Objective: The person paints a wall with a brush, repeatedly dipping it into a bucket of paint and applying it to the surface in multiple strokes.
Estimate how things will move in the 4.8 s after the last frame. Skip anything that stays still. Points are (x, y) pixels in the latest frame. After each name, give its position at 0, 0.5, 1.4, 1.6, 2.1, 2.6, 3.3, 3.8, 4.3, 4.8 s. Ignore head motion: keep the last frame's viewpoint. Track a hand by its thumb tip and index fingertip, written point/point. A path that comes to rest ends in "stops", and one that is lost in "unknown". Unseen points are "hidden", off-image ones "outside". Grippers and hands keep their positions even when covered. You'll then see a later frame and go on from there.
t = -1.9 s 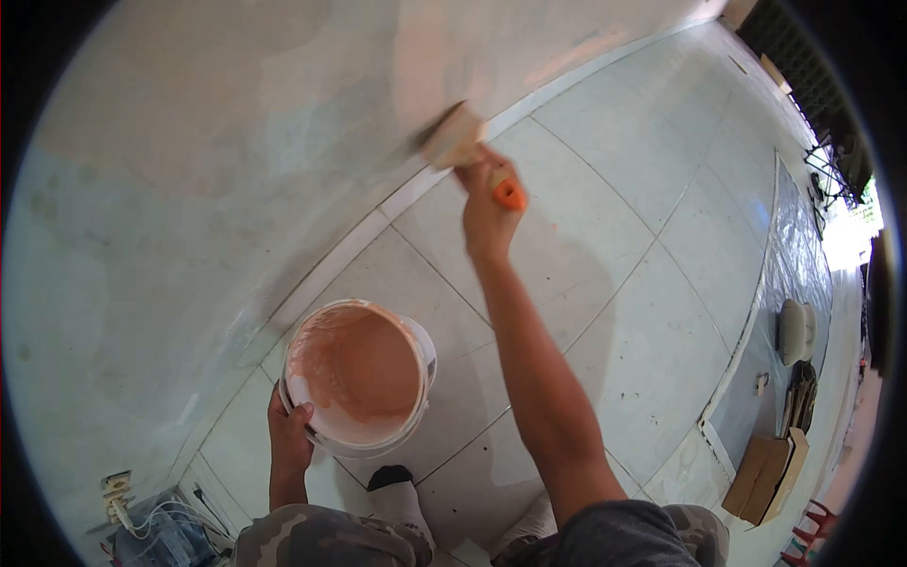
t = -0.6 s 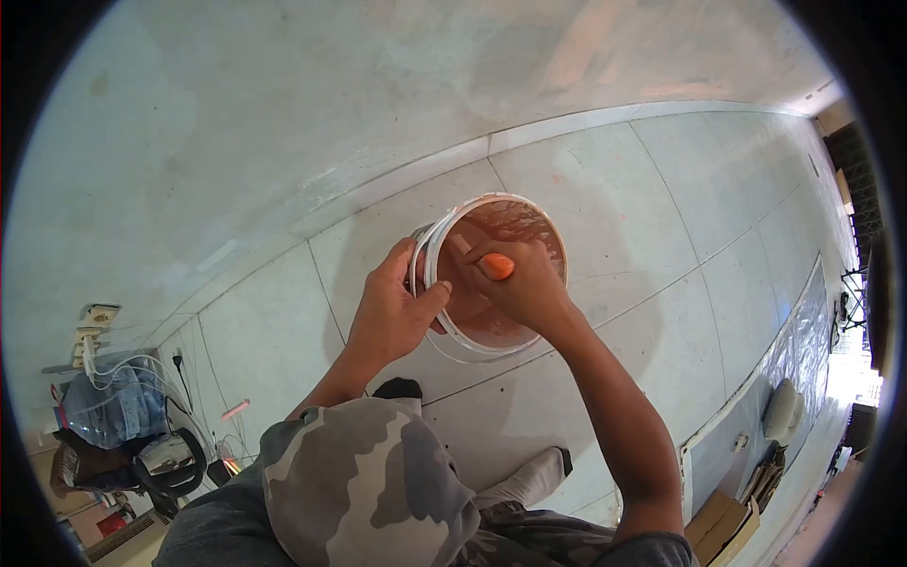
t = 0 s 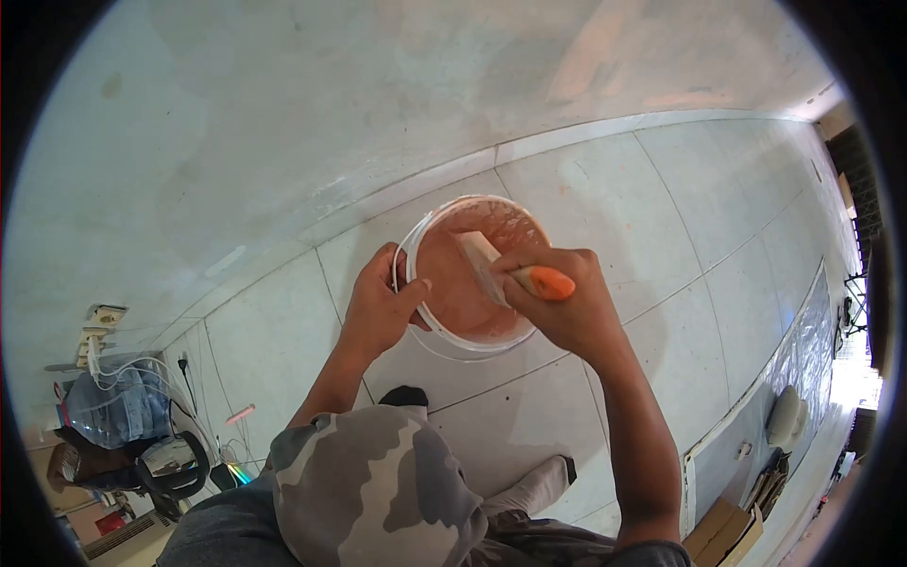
white paint bucket: (473, 274) (454, 268) (444, 266) (420, 277) (412, 282) stops
wide paintbrush with orange-tipped handle: (507, 274) (534, 264) (581, 189) (597, 177) (545, 159) (641, 95) (696, 15) (588, 145) (663, 38) (713, 23)
left hand: (425, 280)/(415, 276) (400, 273)/(393, 268) (387, 280)/(388, 264) (363, 291)/(365, 274) (353, 295)/(356, 275) stops
right hand: (513, 285)/(510, 276) (560, 256)/(549, 247) (619, 210)/(599, 190) (625, 191)/(614, 177) (560, 161)/(556, 155) (683, 103)/(665, 87) (714, 26)/(698, 12) (613, 152)/(603, 144) (695, 57)/(680, 38) (739, 37)/(727, 23)

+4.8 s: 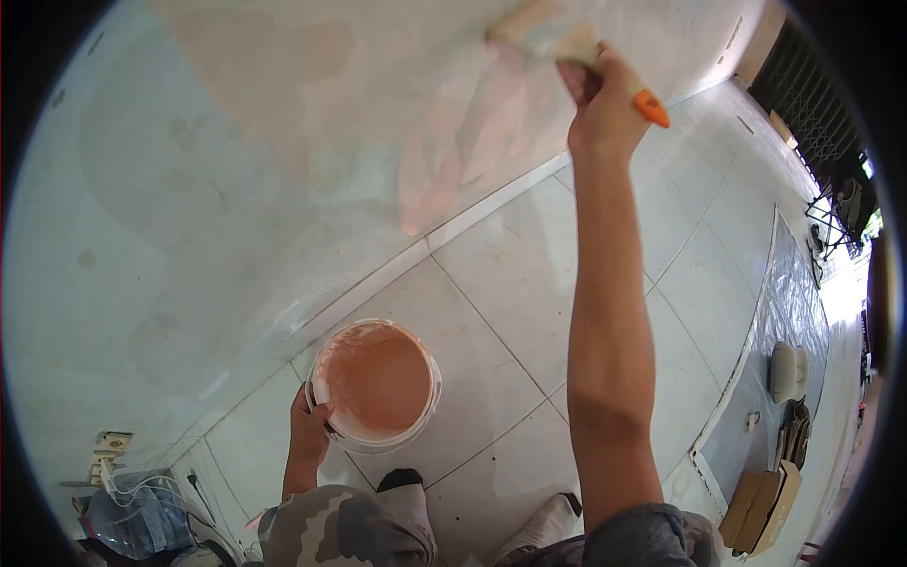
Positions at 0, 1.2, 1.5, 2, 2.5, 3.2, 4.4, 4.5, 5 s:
white paint bucket: (374, 384) (375, 389) (375, 390) (374, 392) (373, 392) (376, 391) (375, 386) (374, 384) (406, 381)
wide paintbrush with orange-tipped handle: (580, 55) (567, 175) (625, 81) (597, 190) (565, 181) (521, 211) (455, 266) (473, 263) (409, 375)
left hand: (329, 408)/(327, 380) (326, 410)/(322, 379) (328, 410)/(324, 380) (329, 407)/(320, 379) (329, 405)/(320, 380) (332, 404)/(322, 376) (327, 404)/(322, 374) (326, 405)/(322, 375) (366, 392)/(357, 387)
right hand: (607, 58)/(595, 47) (584, 176)/(577, 170) (631, 82)/(625, 74) (608, 191)/(605, 187) (575, 185)/(574, 179) (534, 217)/(529, 209) (474, 267)/(466, 259) (495, 265)/(485, 256) (414, 388)/(416, 383)

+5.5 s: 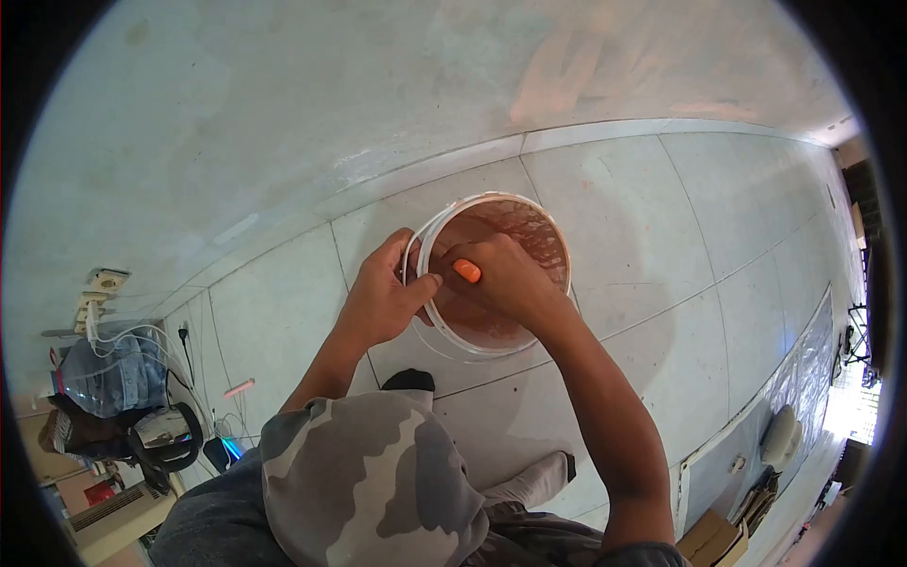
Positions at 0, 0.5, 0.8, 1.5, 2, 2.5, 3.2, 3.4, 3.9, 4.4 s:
white paint bucket: (490, 274) (470, 260) (457, 258) (443, 266) (429, 269) (410, 269) stops
wide paintbrush with orange-tipped handle: (462, 266) (547, 255) (556, 247) (663, 165) (588, 158) (652, 162) (570, 175) (640, 155) (561, 165) (605, 137)
left hand: (438, 278)/(429, 265) (412, 261)/(399, 258) (397, 260)/(394, 250) (383, 268)/(389, 234) (371, 276)/(373, 241) (352, 279)/(351, 246) stops
right hand: (452, 272)/(451, 265) (572, 253)/(557, 245) (593, 245)/(573, 234) (677, 179)/(673, 169) (605, 172)/(599, 162) (668, 174)/(664, 164) (586, 189)/(579, 179) (658, 166)/(653, 156) (585, 176)/(573, 165) (624, 149)/(615, 139)

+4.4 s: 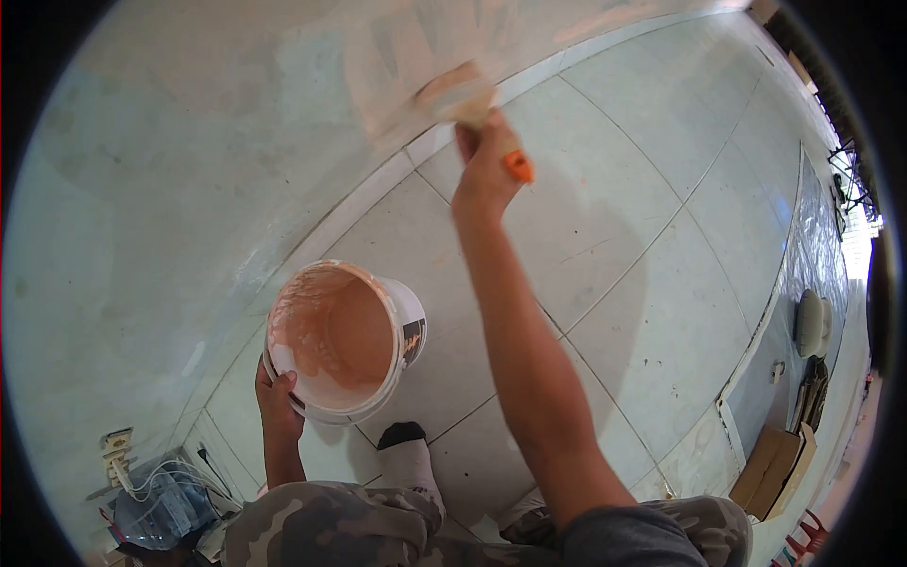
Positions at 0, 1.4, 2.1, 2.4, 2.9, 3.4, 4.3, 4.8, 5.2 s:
white paint bucket: (343, 342) (338, 343) (321, 363) (312, 379) (308, 378) stops
wide paintbrush with orange-tipped handle: (473, 115) (505, 118) (406, 199) (372, 231) (327, 135) (411, 194) (385, 188) outside (331, 192)
left hand: (291, 376)/(283, 340) (288, 382)/(281, 346) (277, 405)/(270, 374) (270, 420)/(261, 388) (269, 417)/(263, 390) (273, 416)/(267, 392) (272, 412)/(269, 396) (277, 412)/(273, 392) (275, 410)/(272, 385)
right hand: (498, 119)/(488, 111) (520, 120)/(518, 110) (425, 202)/(420, 190) (389, 236)/(386, 223) (372, 118)/(356, 110) (431, 192)/(428, 181) (403, 175)/(404, 168) unknown

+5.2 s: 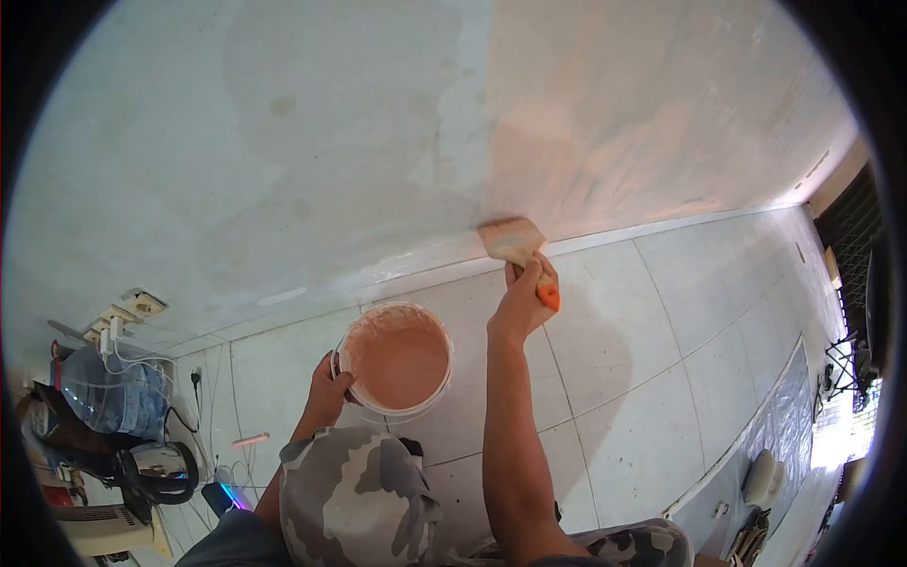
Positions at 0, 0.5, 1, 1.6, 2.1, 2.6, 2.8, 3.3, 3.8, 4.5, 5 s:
wide paintbrush with orange-tipped handle: (522, 255) (556, 216) (526, 282) (618, 198) (559, 265) (661, 198) (609, 257) (682, 172) (633, 251) (706, 196) (630, 240)
right hand: (543, 258)/(538, 253) (580, 234)/(571, 224) (541, 289)/(537, 283) (648, 218)/(636, 203) (571, 266)/(567, 262) (685, 219)/(677, 202) (625, 266)/(623, 258) (703, 179)/(692, 170) (646, 257)/(641, 251) (723, 209)/(718, 201) (642, 239)/(637, 239)

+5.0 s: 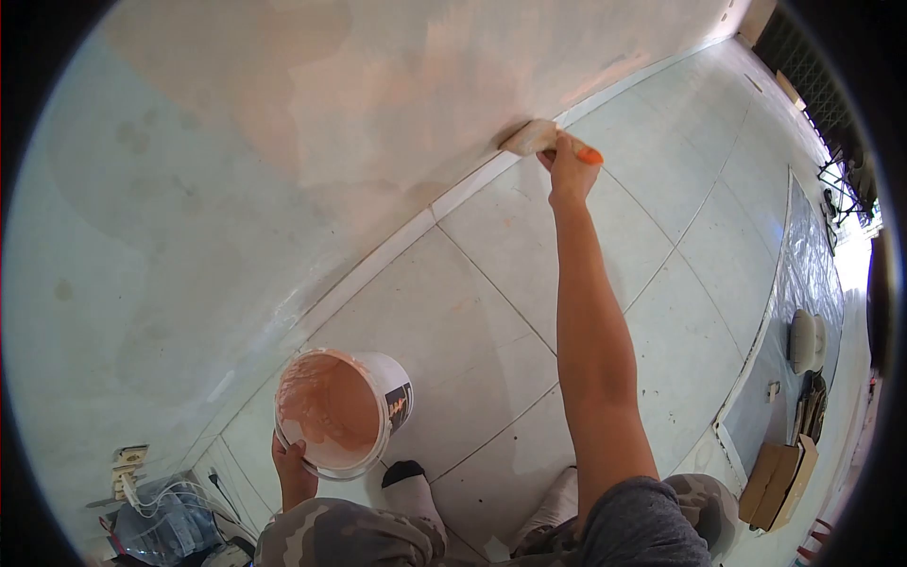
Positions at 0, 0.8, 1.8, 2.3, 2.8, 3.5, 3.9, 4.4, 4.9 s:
wide paintbrush with orange-tipped handle: (547, 140) (519, 163) (488, 153) (561, 46) hidden hidden (600, 89) outside (579, 113)
right hand: (561, 133)/(556, 135) (533, 158)/(526, 156) (507, 144)/(497, 143) (616, 51)/(591, 32) unknown

